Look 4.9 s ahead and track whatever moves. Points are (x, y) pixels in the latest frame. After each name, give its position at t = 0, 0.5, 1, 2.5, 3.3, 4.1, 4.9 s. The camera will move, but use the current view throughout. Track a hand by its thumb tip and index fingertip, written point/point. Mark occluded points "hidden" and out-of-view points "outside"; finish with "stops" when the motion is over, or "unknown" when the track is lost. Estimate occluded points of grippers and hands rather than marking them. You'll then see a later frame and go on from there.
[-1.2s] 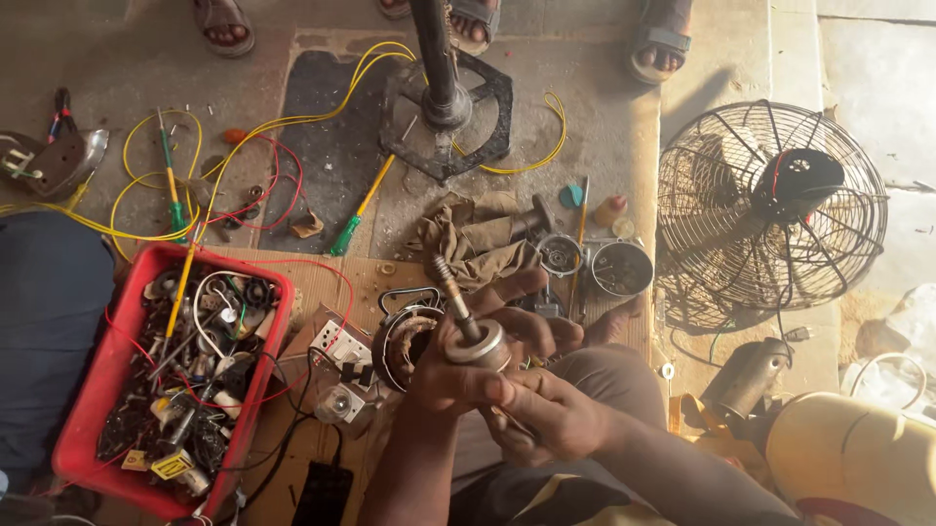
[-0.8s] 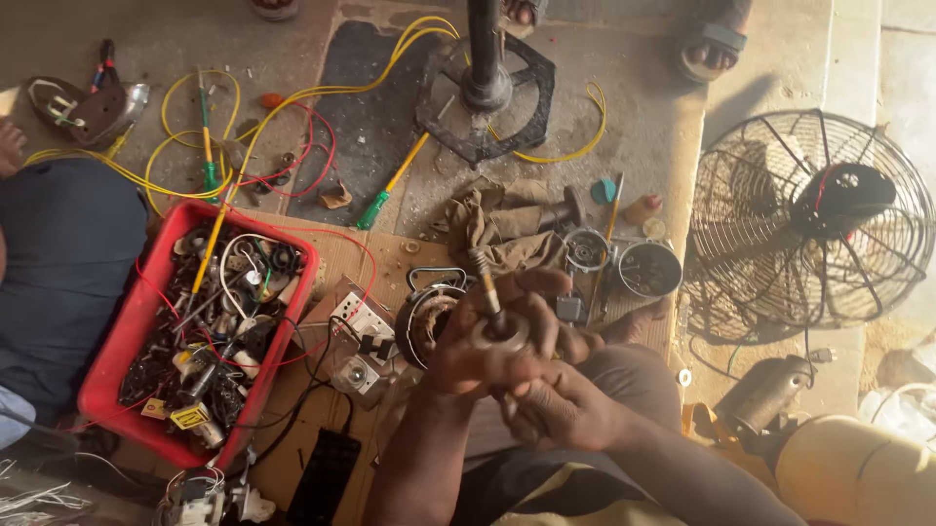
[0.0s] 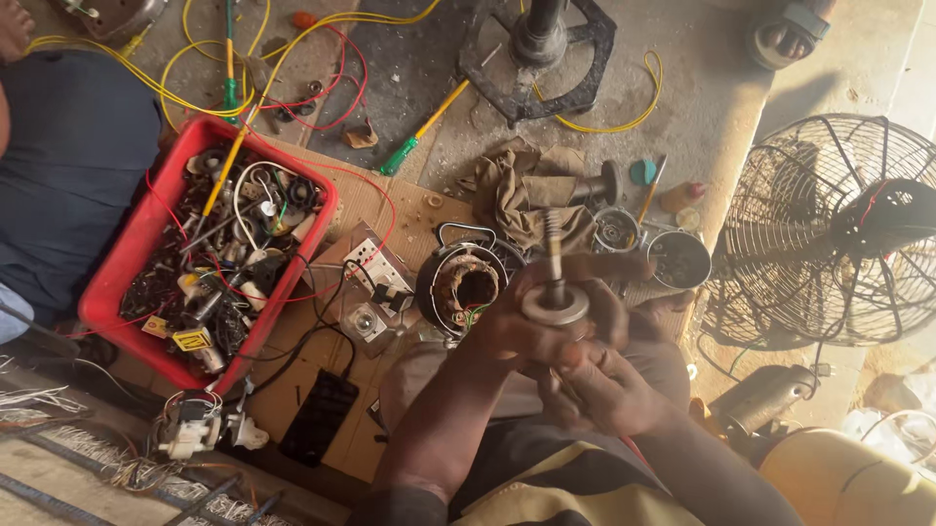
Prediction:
metal fan motor rotor with threaded shaft: (556, 307) (554, 267) (586, 254) (566, 254) (578, 264) (571, 290) (553, 279)
small piece of sandpaper: hidden hidden hidden (583, 319) (579, 337) hidden hidden
left hand: (604, 334)/(617, 245) (620, 299)/(601, 239) (629, 285)/(592, 235) (614, 257)/(582, 237) (609, 266)/(598, 253) (629, 301)/(595, 265) (608, 298)/(594, 248)
right hand: (576, 349)/(575, 380) (563, 328)/(552, 342) (603, 328)/(583, 326) (603, 299)/(583, 285) (595, 319)/(572, 332) (569, 347)/(560, 345) (564, 344)/(549, 366)

